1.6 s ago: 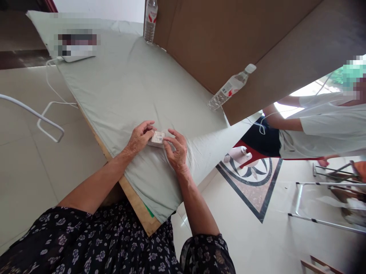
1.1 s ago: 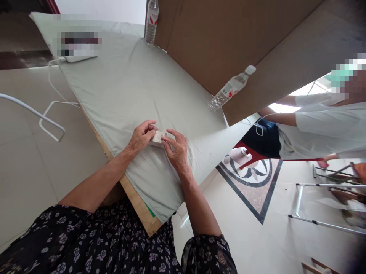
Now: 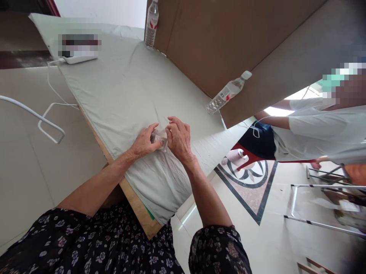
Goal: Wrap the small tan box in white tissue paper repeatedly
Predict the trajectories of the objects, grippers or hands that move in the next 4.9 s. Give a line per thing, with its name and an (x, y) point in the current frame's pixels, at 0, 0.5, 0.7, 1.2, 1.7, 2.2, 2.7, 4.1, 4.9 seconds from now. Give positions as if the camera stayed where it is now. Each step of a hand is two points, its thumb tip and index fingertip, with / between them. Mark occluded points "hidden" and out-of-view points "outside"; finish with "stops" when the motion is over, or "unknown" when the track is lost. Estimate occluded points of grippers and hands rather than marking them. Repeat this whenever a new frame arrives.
small tan box: (158, 140) (158, 138) (158, 139) (158, 140) (158, 142) (158, 137) (157, 133) (173, 131) (196, 140)
white tissue paper: (160, 139) (162, 131) (163, 132) (161, 133) (164, 130) (163, 132) (161, 122) (159, 131) (158, 131)
left hand: (161, 143)/(159, 125) (162, 144)/(159, 117) (163, 140)/(159, 118) (159, 133)/(160, 124) (161, 135)/(158, 127) (158, 133)/(155, 129) (140, 118)/(140, 115) (152, 154)/(153, 128) (154, 149)/(157, 127)
right hand: (168, 128)/(164, 130) (170, 105)/(168, 109) (171, 99)/(169, 103) (169, 120)/(172, 125) (174, 129)/(172, 130) (173, 128)/(172, 131) (183, 122)/(184, 121) (168, 135)/(172, 124) (156, 146)/(159, 132)

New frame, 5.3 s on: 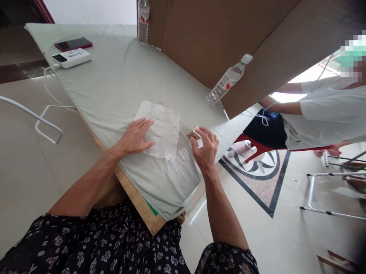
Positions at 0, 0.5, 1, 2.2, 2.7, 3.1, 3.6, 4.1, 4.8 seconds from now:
small tan box: (195, 134) (176, 130) (157, 132) stops
left hand: (152, 142)/(154, 123) (151, 152)/(152, 126) (151, 152)/(152, 125) (151, 153)/(151, 126) (151, 153)/(151, 126) (144, 155)/(147, 132) (139, 153)/(147, 144) (150, 140)/(151, 142) (155, 130)/(153, 132)
right hand: (191, 138)/(192, 131) (171, 133)/(176, 123) (156, 139)/(156, 127) (157, 140)/(159, 125) (158, 140)/(158, 125) (158, 141)/(160, 125) (158, 164)/(156, 157) (163, 145)/(164, 144) (161, 131)/(163, 135)

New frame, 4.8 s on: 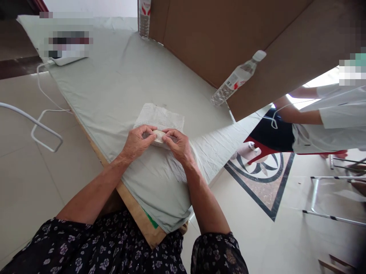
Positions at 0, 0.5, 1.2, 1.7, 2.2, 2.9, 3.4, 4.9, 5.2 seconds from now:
white tissue paper: (160, 126) (160, 129) (161, 129) (161, 128) (161, 127) (159, 128) (159, 127) (167, 133) (167, 132)
left hand: (156, 135)/(154, 136) (156, 135)/(153, 138) (157, 136)/(154, 136) (156, 136)/(153, 135) (142, 135)/(141, 128) (138, 134)/(135, 135) (142, 132)/(139, 134) (155, 143)/(161, 138) (158, 143)/(162, 138)
right hand: (162, 136)/(164, 140) (163, 137)/(165, 139) (168, 138)/(165, 134) (158, 145)/(155, 143) (155, 143)/(151, 139) (155, 143)/(153, 142) (156, 142)/(153, 141) (176, 145)/(186, 136) (172, 141)/(184, 127)

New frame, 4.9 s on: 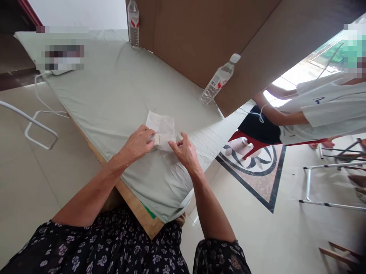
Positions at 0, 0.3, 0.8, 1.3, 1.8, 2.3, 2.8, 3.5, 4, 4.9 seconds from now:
white tissue paper: (161, 131) (161, 130) (158, 127) (155, 126) (156, 128) (156, 127) (155, 130) (153, 141) stops
left hand: (150, 140)/(155, 136) (152, 140)/(156, 136) (154, 140)/(156, 139) (152, 138)/(151, 129) (153, 139)/(156, 126) (154, 140)/(157, 135) (152, 139)/(149, 131) (151, 141)/(153, 133) (156, 142)/(156, 136) (156, 143)/(158, 132)
right hand: (169, 141)/(179, 133) (165, 137)/(176, 125) (156, 131)/(165, 121) (157, 143)/(151, 125) (159, 127)/(166, 121) (155, 124)/(159, 126) (153, 129)/(154, 132) (154, 143)/(150, 135) (156, 134)/(155, 136) (160, 134)/(161, 129)

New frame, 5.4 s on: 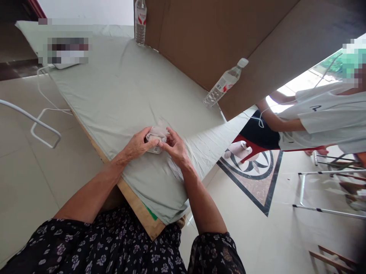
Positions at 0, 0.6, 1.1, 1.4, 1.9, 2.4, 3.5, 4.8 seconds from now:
left hand: (158, 140)/(159, 131) (158, 141)/(154, 125) (160, 139)/(156, 127) (156, 139)/(156, 126) (157, 137)/(153, 123) (156, 136)/(153, 122) (151, 131)/(151, 122) (149, 135)/(150, 125)
right hand: (157, 142)/(162, 126) (152, 147)/(156, 138) (157, 144)/(165, 126) (156, 143)/(163, 126) (158, 137)/(162, 126) (155, 130)/(156, 133) (155, 147)/(157, 141) (152, 148)/(158, 130)

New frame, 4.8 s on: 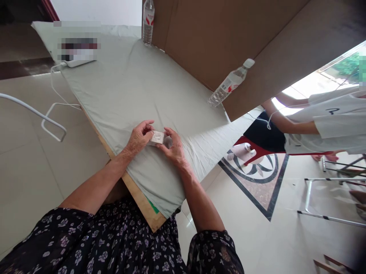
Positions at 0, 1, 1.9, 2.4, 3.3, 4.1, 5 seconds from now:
white tissue paper: (159, 139) (156, 137) (164, 132) (163, 132) (164, 129) (162, 125) (160, 132)
left hand: (153, 132)/(154, 122) (153, 132)/(154, 123) (160, 137)/(158, 125) (160, 135)/(160, 123) (144, 127)/(144, 128) (155, 131)/(162, 123) (156, 156)/(155, 130)
right hand: (156, 144)/(162, 127) (159, 136)/(158, 139) (173, 103)/(171, 106) (168, 120)/(173, 126) (181, 123)/(179, 127) (167, 134)/(171, 122) (160, 140)/(160, 129)

